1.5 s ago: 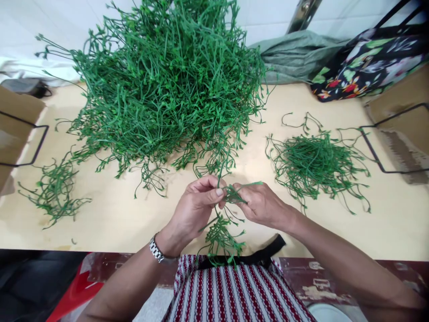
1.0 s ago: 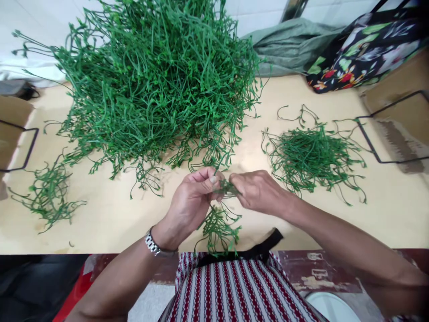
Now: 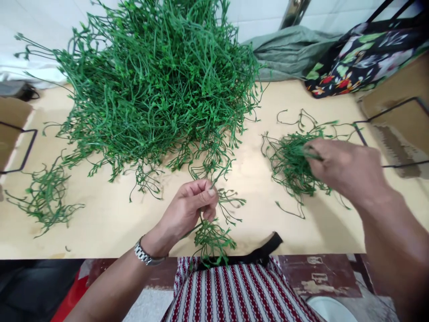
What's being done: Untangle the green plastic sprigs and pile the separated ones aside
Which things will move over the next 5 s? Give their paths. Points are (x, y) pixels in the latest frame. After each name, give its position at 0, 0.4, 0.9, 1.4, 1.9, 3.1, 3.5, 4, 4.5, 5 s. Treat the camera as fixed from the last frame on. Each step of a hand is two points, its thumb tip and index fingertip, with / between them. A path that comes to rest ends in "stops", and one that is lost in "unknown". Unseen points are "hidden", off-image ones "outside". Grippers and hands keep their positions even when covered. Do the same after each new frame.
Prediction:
green plastic sprig: (212, 190) (220, 184) (229, 196) (233, 201) (233, 187) (195, 207) (209, 160) (220, 153) (239, 179) (246, 183)
tangled green sprig cluster: (213, 240) (213, 240) (213, 240) (213, 240) (213, 240) (213, 240) (213, 240) (223, 213) (241, 202) (247, 215)
left hand: (219, 191)/(207, 201) (228, 188)/(218, 199) (237, 201)/(221, 209) (238, 208)/(221, 218) (241, 191)/(226, 199) (224, 213)/(220, 225) (223, 158)/(226, 168) (230, 120)/(246, 128) (233, 180)/(228, 177) (241, 192)/(244, 196)
right hand: (308, 157)/(303, 151) (267, 180)/(267, 154) (250, 188)/(244, 193) (259, 191)/(253, 197) (247, 211)/(238, 204) (310, 182)/(302, 189) (287, 165)/(285, 147) (216, 218)/(219, 167) (237, 192)/(233, 174) (232, 209)/(225, 180)

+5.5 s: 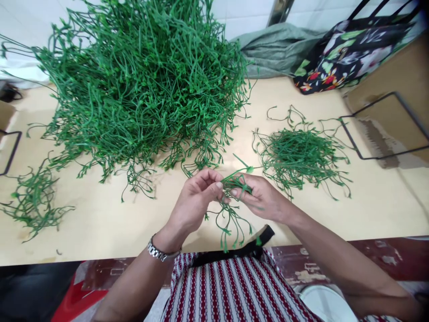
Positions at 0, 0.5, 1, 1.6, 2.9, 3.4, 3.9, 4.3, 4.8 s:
green plastic sprig: (230, 181) (230, 182) (233, 185) (239, 184) (243, 195) (234, 237) (189, 199) (172, 185) (179, 187)
tangled green sprig cluster: (233, 207) (233, 202) (234, 201) (242, 193) (249, 197) (257, 247) (297, 197) (303, 184) hidden
left hand: (227, 184)/(222, 184) (229, 190)/(225, 188) (230, 191)/(231, 190) (227, 194)/(237, 195) (228, 197)/(234, 199) (226, 228)/(237, 237) (190, 197)/(185, 204) (180, 183)/(174, 188) (188, 185)/(183, 191)
right hand: (231, 191)/(228, 194) (226, 205)/(229, 197) (230, 199)/(232, 197) (238, 203)/(230, 193) (232, 204)/(236, 204) (253, 229)/(248, 234) (307, 193)/(284, 191) (310, 178)/(295, 178) (316, 150)/(321, 121)

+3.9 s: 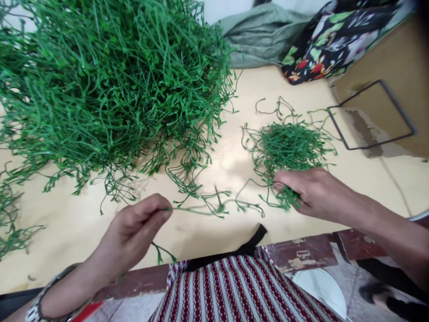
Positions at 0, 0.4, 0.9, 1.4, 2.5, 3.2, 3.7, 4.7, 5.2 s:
green plastic sprig: (171, 211) (150, 197) (160, 199) (207, 177) (228, 177) (229, 177) (233, 190) (121, 201) hidden
tangled green sprig cluster: (287, 196) (292, 183) hidden hidden hidden hidden hidden hidden hidden
left hand: (172, 210)/(168, 218) (160, 195)/(153, 201) (169, 195)/(164, 202) (215, 183)/(208, 183) (230, 180)/(235, 178) (231, 183)/(238, 182) (231, 188)/(243, 184) (117, 215)/(140, 217) unknown
right hand: (297, 191)/(274, 191) (300, 176)/(284, 177) (304, 145)/(308, 115) unknown

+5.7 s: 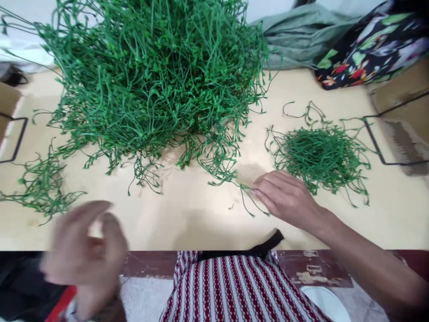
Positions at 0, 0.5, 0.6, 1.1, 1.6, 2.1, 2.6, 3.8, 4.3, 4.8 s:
green plastic sprig: (238, 185) (237, 201) (241, 195) (238, 193) (242, 186) (252, 189) (213, 199) (248, 156) (274, 186) (272, 176)
left hand: (122, 222)/(113, 200) (224, 198)/(236, 194) (227, 201)/(239, 195) (236, 199)/(240, 196) (239, 192)/(248, 182) (252, 190)/(255, 198) (224, 198)/(225, 209) (246, 141)/(264, 139) (238, 171)/(247, 156) (257, 180)/(251, 191)
right hand: (257, 191)/(256, 195) (258, 222)/(260, 227) (260, 202)/(260, 211) (259, 224)/(253, 171) (250, 193)/(251, 185) (258, 193)/(258, 194) (295, 199)/(305, 210) (247, 160)/(245, 163) (287, 190)/(285, 194) (266, 203)/(257, 155)

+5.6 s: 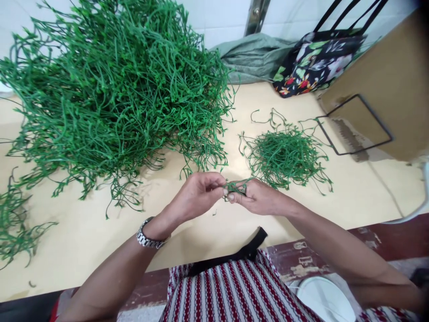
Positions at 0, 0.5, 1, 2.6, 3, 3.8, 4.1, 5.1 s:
green plastic sprig: (231, 188) (224, 185) (227, 188) (204, 193) (198, 184) (113, 232) (122, 239) hidden
green plastic sprig: hidden hidden hidden hidden hidden (155, 201) (178, 234) (150, 226)
left hand: (226, 191)/(225, 196) (223, 186)/(216, 189) (225, 191)/(218, 196) (210, 183)/(204, 188) (201, 175)/(195, 178) (116, 233)/(123, 243) (125, 257)/(130, 267) (138, 277)/(137, 267)
right hand: (229, 196)/(235, 203) (225, 193)/(220, 196) (237, 185)/(233, 190) unknown

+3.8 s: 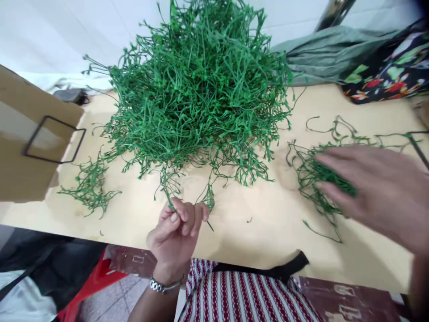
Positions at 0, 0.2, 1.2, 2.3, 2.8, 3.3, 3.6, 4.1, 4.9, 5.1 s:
green plastic sprig: (176, 211) (182, 219) hidden hidden hidden hidden hidden hidden hidden hidden
green plastic sprig: (209, 192) (222, 229) (199, 214) (205, 229) (208, 231) (221, 221) (232, 216) (232, 216) (234, 215) (232, 212)
left hand: (178, 213)/(182, 223) (183, 235)/(187, 246) (181, 255)/(185, 247) (209, 234)/(206, 240) (209, 227)/(201, 228) (218, 223)/(221, 227) (224, 221)/(231, 224) (220, 213)/(226, 216) (223, 209)/(224, 212) (223, 210)/(227, 214)
right hand: (299, 188)/(294, 168) (232, 178)/(214, 176) (228, 223)/(234, 230) (217, 231)/(208, 225) (233, 231)/(223, 228) (262, 244)/(241, 211) (222, 233)/(224, 212) (259, 261)/(239, 196) (247, 220)/(243, 215) (241, 220)/(238, 214)

